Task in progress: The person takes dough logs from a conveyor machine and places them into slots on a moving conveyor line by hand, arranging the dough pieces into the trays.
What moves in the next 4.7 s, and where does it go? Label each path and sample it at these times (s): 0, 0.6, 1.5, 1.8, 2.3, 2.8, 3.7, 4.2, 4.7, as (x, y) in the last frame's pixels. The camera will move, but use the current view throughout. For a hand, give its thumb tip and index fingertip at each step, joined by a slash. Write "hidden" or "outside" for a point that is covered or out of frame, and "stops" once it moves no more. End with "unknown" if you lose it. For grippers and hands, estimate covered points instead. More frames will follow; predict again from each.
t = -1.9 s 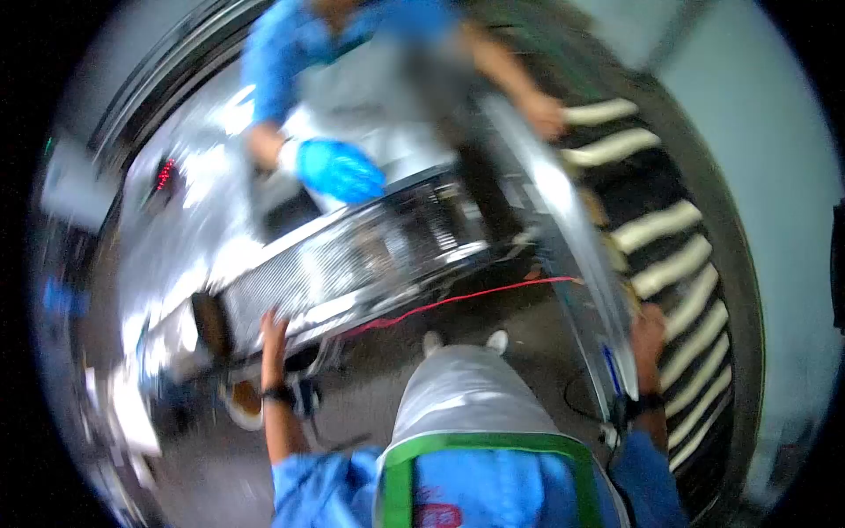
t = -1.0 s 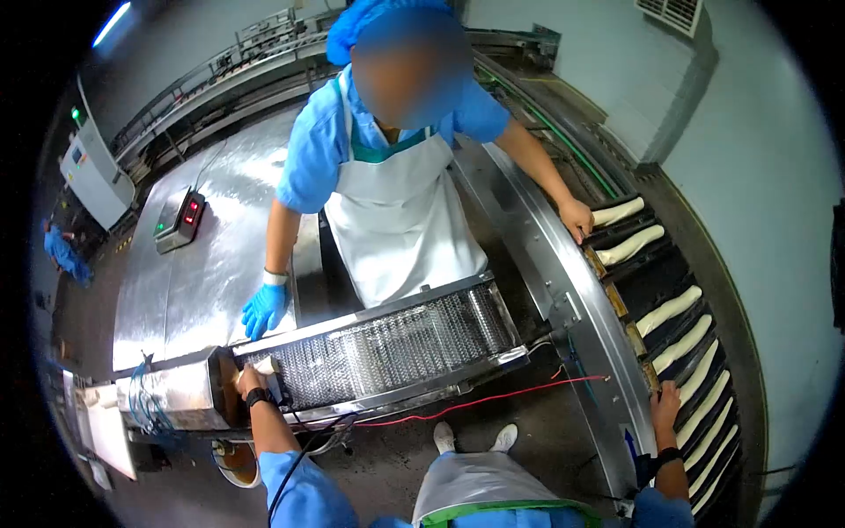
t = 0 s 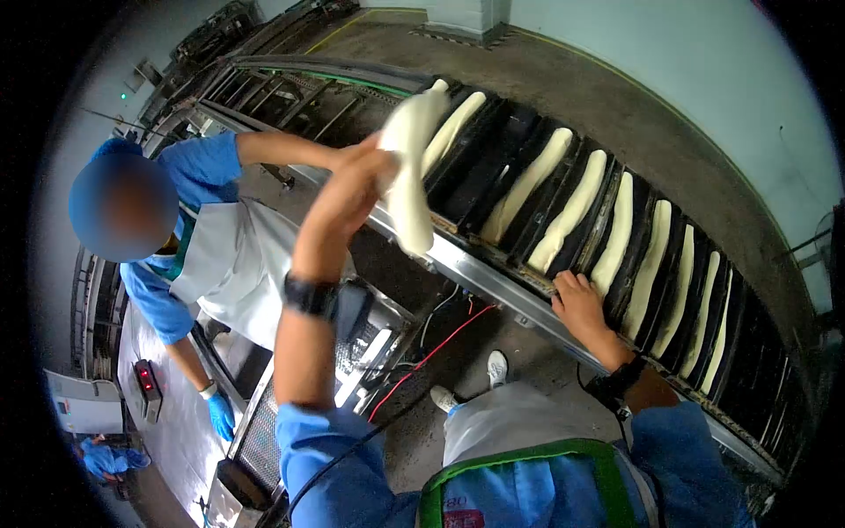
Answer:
pale dough log: (407, 161) (487, 147) (487, 147) (487, 147) (487, 147) hidden hidden hidden hidden
pale dough log: hidden hidden (254, 481) (272, 504) outside (700, 504) (744, 346) (696, 296) (695, 292)
left hand: (396, 167)/(406, 143) (446, 222)/(440, 222) (260, 470)/(264, 464) (261, 483)/(265, 472) outside/(301, 516) outside/(719, 502) (733, 356)/(733, 348) (684, 309)/(680, 306) (618, 334)/(620, 322)
right hand: (557, 298)/(559, 283) (552, 303)/(554, 278) (546, 416)/(547, 396) (567, 466)/(573, 456) (637, 465)/(649, 449) (699, 470)/(711, 457) (721, 480)/(732, 467) (729, 469)/(739, 457) (704, 471)/(709, 462)

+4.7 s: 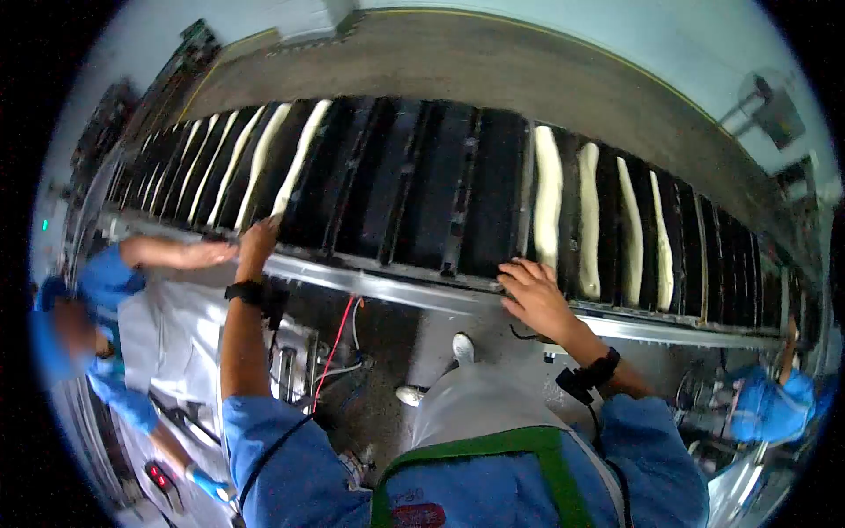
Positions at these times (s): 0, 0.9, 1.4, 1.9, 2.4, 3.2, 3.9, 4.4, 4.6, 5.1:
pale dough log: hidden hidden (271, 481) (270, 478) (235, 489) outside stops
pale dough log: hidden hidden hidden hidden hidden hidden outside (244, 511) (246, 500) (250, 489)
left hand: (277, 229)/(276, 219) (271, 497)/(267, 493) (261, 504)/(268, 502) (242, 506)/(245, 503) outside outside/(233, 523) (265, 512)/(266, 504) (248, 512)/(251, 509) (246, 507)/(260, 514) (258, 518)/(249, 511)
right hand: (507, 300)/(505, 280) (442, 268)/(442, 246) (390, 252)/(389, 236) (389, 248)/(388, 229) (416, 241)/(414, 220) (417, 248)/(420, 226) (431, 256)/(432, 239) (419, 253)/(423, 233) (427, 244)/(427, 225) (370, 270)/(363, 254)

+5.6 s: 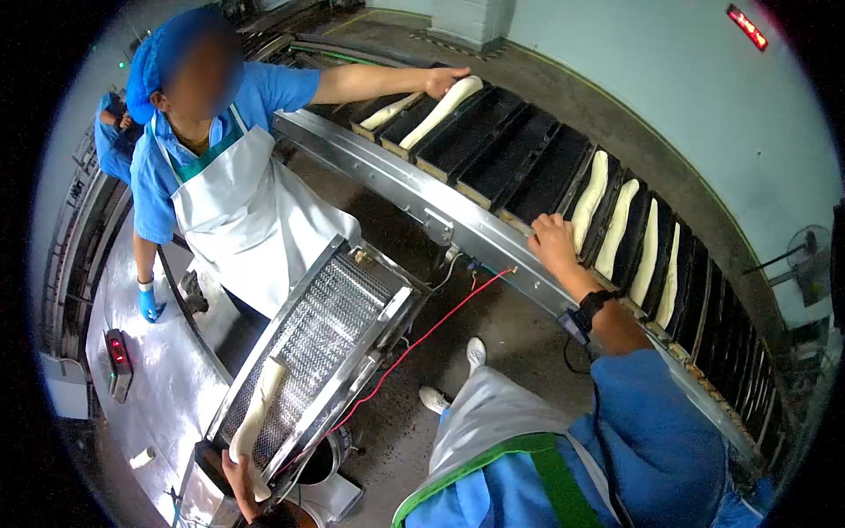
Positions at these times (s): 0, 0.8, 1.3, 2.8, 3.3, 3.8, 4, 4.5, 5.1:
pale dough log: (256, 412) (521, 71) (533, 125) (536, 150) stops
pale dough log: hidden hidden (322, 359) (272, 399) (504, 98) (605, 164) (606, 165) (601, 168) (570, 190)
left hand: (240, 454)/(228, 447) (502, 79)/(491, 78) (498, 167)/(503, 152) (258, 440)/(244, 430) (429, 101)/(402, 96) (549, 193)/(553, 174) (546, 210)/(552, 197) (567, 206)/(571, 195) (517, 242)/(521, 225)
right hand: (534, 237)/(537, 229) (534, 232)/(535, 226) (534, 228)/(534, 224) (552, 233)/(554, 221) (559, 238)/(560, 229) (565, 236)/(563, 232) (563, 237)/(563, 235) (563, 240)/(561, 224) (561, 239)/(563, 239)

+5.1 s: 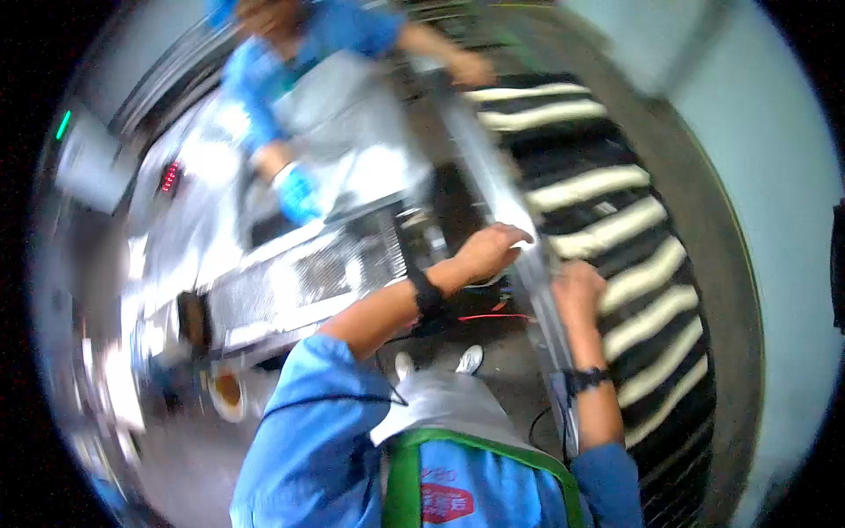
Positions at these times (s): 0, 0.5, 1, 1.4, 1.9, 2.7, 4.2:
left hand: (516, 253)/(527, 239) (239, 303)/(233, 303) (232, 317)/(227, 315) (240, 314)/(236, 302) (359, 301)/(368, 288) (336, 409)/(329, 397) (390, 503)/(378, 461)
right hand: (565, 275)/(568, 276) (572, 279)/(579, 276) (579, 273)/(586, 273) (560, 281)/(568, 263) (588, 442)/(608, 438) (583, 494)/(600, 490) (624, 491)/(640, 487)

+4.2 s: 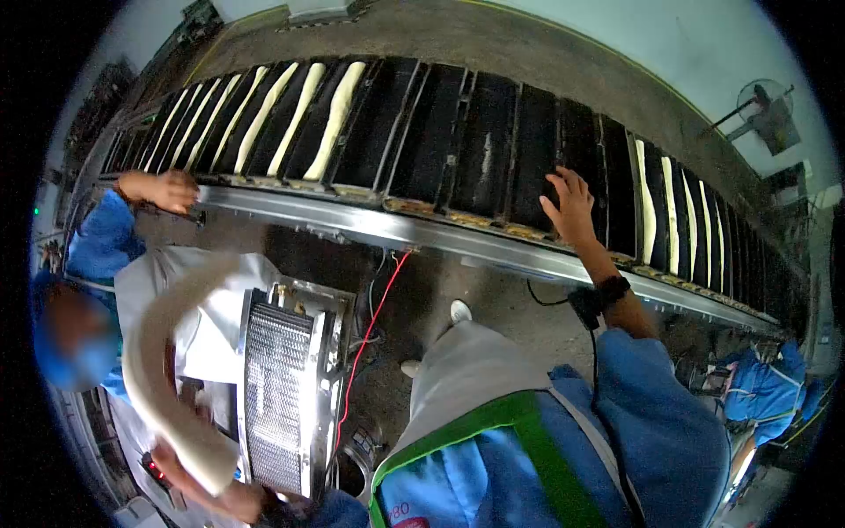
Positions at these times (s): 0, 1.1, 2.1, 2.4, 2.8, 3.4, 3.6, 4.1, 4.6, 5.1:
pale dough log: (152, 370) (479, 123) (506, 103) stops
pale dough log: hidden hidden hidden hidden hidden hidden hidden outside outside (688, 216)
left hand: (203, 398)/(181, 371) (457, 173)/(453, 159) (542, 320)/(527, 311) (501, 485)/(488, 481) outside outside outside outside outside (773, 273)/(750, 224)
right hand: (543, 200)/(552, 179) (617, 234)/(618, 211) (632, 269)/(631, 248) (627, 264)/(629, 252) (600, 241)/(600, 229) (585, 223)/(587, 213) (600, 234)/(605, 226) (643, 244)/(648, 239) (662, 267)/(665, 259) (669, 267)/(669, 259)

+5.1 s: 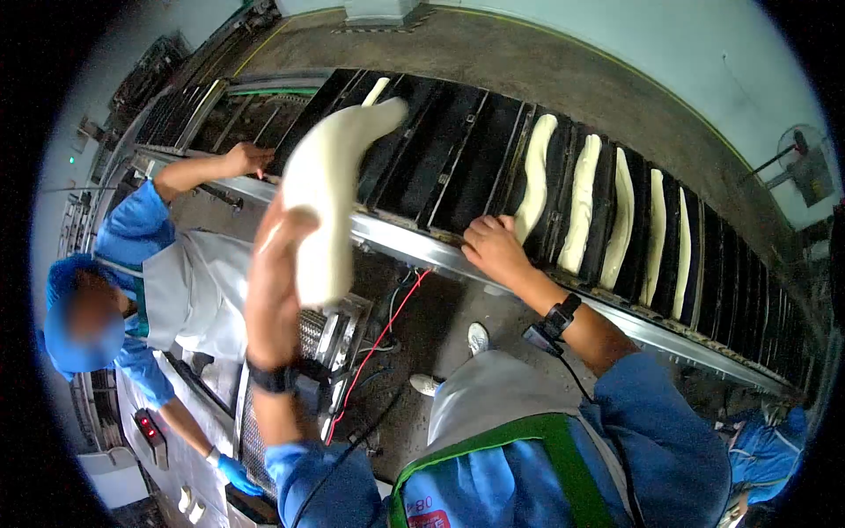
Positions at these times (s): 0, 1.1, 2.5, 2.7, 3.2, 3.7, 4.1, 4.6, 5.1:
pale dough log: (323, 185) (479, 162) stops
pale dough log: hidden hidden hidden hidden hidden (259, 483) (262, 479) (164, 428) (397, 125)
left hand: (311, 220)/(309, 176) (307, 426)/(304, 420) (294, 461)/(291, 455) (289, 465)/(287, 459) (264, 483)/(263, 481) (265, 478)/(270, 477) (253, 478)/(252, 471) (184, 468)/(174, 447) (351, 175)/(339, 146)
right hand: (467, 249)/(471, 240) (469, 246)/(482, 243) (480, 238)/(492, 231) (484, 232)/(495, 227) (463, 242)/(478, 238) (445, 229)/(460, 225) (438, 237)/(449, 234) (439, 237)/(447, 224) (441, 236)/(449, 225)

